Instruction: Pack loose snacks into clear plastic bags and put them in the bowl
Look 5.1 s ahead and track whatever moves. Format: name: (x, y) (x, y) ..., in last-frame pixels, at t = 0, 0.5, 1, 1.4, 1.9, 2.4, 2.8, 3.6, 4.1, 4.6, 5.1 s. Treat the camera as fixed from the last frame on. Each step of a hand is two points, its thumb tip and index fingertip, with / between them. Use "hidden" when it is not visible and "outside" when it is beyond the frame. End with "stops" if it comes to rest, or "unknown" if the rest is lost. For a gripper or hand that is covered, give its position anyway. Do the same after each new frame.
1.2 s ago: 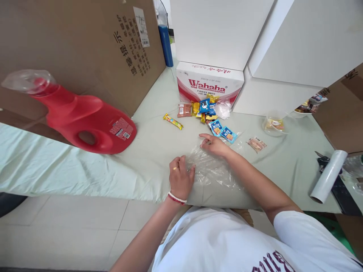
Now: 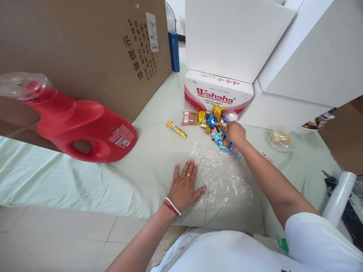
clear plastic sheet: (220, 178) (220, 178) (220, 178) (220, 178) (220, 178) (220, 178) (220, 178) (223, 172) (217, 167) (219, 169) (233, 175)
dark blue snack packet: (212, 121) (208, 119) (217, 161) (217, 177) stops
yellow snack packet with dark stripe: hidden (209, 118) (223, 148) (235, 159) (218, 172) (221, 174) (224, 177) stops
left hand: (205, 187)/(198, 166) (204, 186)/(199, 166) (208, 197)/(199, 170) (208, 200)/(199, 174) (207, 200)/(199, 174) (207, 199)/(196, 172) (196, 193)/(204, 180) (196, 168)/(191, 176) (201, 163)/(196, 163) (199, 162)/(193, 155) (221, 178)/(226, 169)
right hand: (226, 126)/(227, 126) (205, 119)/(215, 115) (220, 158)/(220, 155) (231, 163)/(229, 156) (220, 181)/(212, 167) (221, 181)/(216, 167) (237, 207)/(233, 191) (241, 170)/(241, 173) (218, 157)/(216, 149) (217, 155)/(217, 156) (218, 155)/(217, 156)

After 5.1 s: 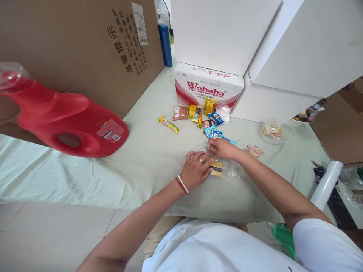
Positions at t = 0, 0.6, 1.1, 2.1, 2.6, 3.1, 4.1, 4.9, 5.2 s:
clear plastic sheet: (222, 166) (216, 164) (202, 166) (221, 168) (210, 162) (219, 163) hidden (279, 137) (279, 137)
dark blue snack packet: (205, 168) (205, 168) (204, 167) (208, 158) (205, 160) (221, 163) hidden (280, 137) (280, 137)
yellow snack packet with dark stripe: (216, 169) (216, 166) (210, 165) (218, 165) (211, 162) (211, 161) hidden (272, 133) (272, 133)
clear plastic sheet: (223, 113) (223, 113) (223, 113) (223, 113) (223, 113) (223, 113) (223, 113) (226, 110) (248, 135)
left hand: (211, 170)/(216, 162) (206, 157)/(204, 159) (188, 160)/(187, 161) (217, 172)/(221, 170) (205, 162)/(203, 156) (225, 182)/(229, 173) (171, 190)/(173, 184) (169, 191)/(174, 186) (186, 185)/(189, 185)
right hand: (209, 149)/(209, 149) (210, 152)/(209, 154) (211, 173)/(202, 173) (231, 171)/(232, 171) (216, 162)/(212, 162) (226, 168)/(224, 165) unknown

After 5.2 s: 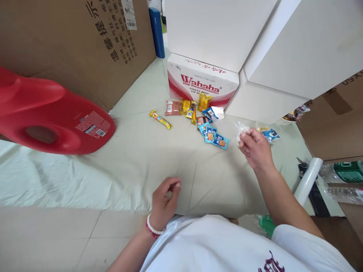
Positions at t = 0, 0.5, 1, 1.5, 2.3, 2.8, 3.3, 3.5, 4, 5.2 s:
clear plastic sheet: (242, 134) (209, 181) (208, 180) (205, 168) (201, 181) (191, 180) (194, 179) (196, 182) (197, 177) (194, 174)
left hand: (178, 183)/(181, 183) (211, 169)/(214, 172) (208, 170)/(209, 170) (206, 176)/(204, 184) (197, 175)/(196, 180) (179, 165)/(184, 175) (183, 168)/(177, 167) (187, 171)/(181, 170) (175, 165)/(170, 170) (183, 172)/(184, 158)
right hand: (237, 136)/(241, 140) (218, 212)/(212, 208) (216, 186)/(219, 188) (203, 195)/(200, 197) (200, 162)/(200, 161) (212, 159)/(213, 159) (207, 157)/(207, 159) (208, 160)/(205, 160) (229, 154)/(228, 157) (203, 182)/(195, 171)

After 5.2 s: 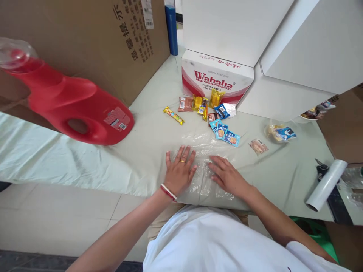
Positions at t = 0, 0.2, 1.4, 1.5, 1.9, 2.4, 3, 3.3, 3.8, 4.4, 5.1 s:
clear plastic sheet: (205, 168) (209, 166) (207, 172) (207, 172) (207, 172) (207, 172) (207, 172) (204, 167) (204, 158) (206, 155) (203, 161)
dark blue snack packet: (222, 112) (222, 112) (214, 108) (214, 117) (212, 161) (209, 164) (211, 165) (211, 165) (211, 165) (211, 165) (207, 161)
brown snack packet: (213, 117) (213, 117) (212, 113) (211, 121) (206, 161) (212, 164) (221, 167) (221, 167) (221, 167) (221, 167) (206, 167)
left hand: (195, 165)/(196, 152) (192, 162)/(194, 149) (191, 167)/(191, 153) (191, 167)/(192, 153) (192, 168)/(190, 153) (191, 169)/(189, 154) (186, 179)/(196, 169) (171, 187)/(184, 179) (182, 164)/(182, 171) (185, 154)/(177, 144) (181, 154)/(178, 151)
right hand: (214, 176)/(207, 166) (223, 180)/(217, 171) (210, 119)/(214, 114) unknown

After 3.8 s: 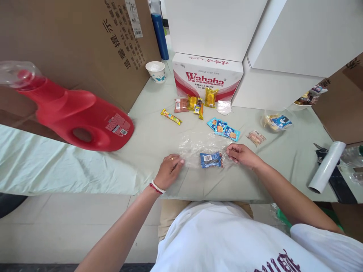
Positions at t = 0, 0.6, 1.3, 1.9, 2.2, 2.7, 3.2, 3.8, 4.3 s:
clear plastic sheet: (204, 154) (206, 152) (203, 157) (202, 154) (209, 154) (210, 154) (215, 152) (211, 152) (205, 150)
dark blue snack packet: (210, 159) (210, 159) (207, 156) (212, 156) (210, 153) (210, 153) (212, 149) (210, 152) (205, 149)
brown snack packet: (221, 161) (221, 161) (206, 162) (215, 163) hidden hidden hidden hidden hidden
left hand: (183, 161)/(184, 168) (186, 153)/(177, 143) (181, 153)/(179, 150) (207, 162)/(211, 157) (193, 160)/(198, 160) (196, 151)/(194, 154) (214, 156)/(219, 156) (209, 159)/(212, 151) (207, 152)/(205, 152)
right hand: (225, 152)/(228, 155) (208, 141)/(207, 136) (209, 158)/(207, 158) (208, 148)/(208, 153) (209, 165)/(201, 159) (208, 166)/(201, 165) (223, 158)/(221, 156) (212, 146)/(209, 148) (215, 152)/(209, 151)

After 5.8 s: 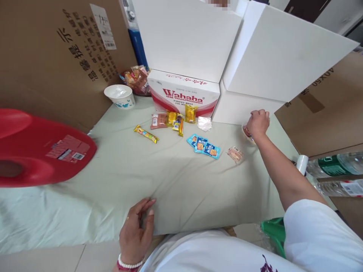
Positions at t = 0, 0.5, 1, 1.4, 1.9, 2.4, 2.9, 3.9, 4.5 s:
clear plastic sheet: (204, 123) (204, 124) (182, 172) (180, 187) (186, 188) (196, 187) (183, 192) (182, 182) (185, 175)
left hand: (152, 211)/(149, 200) (151, 213)/(154, 204) (180, 189)/(181, 187) (186, 193)/(182, 199) (167, 192)/(168, 195) (176, 202)/(174, 203) (181, 188)/(177, 185) (161, 187)/(149, 179) (190, 199)/(192, 199)
right hand: (248, 117)/(245, 116) (209, 125)/(208, 126) (190, 181)/(191, 182) (195, 186)/(195, 187) (200, 188)/(203, 188) (188, 194)/(190, 183) (187, 195)/(185, 175) (195, 172)/(198, 175) (198, 173)/(200, 173)

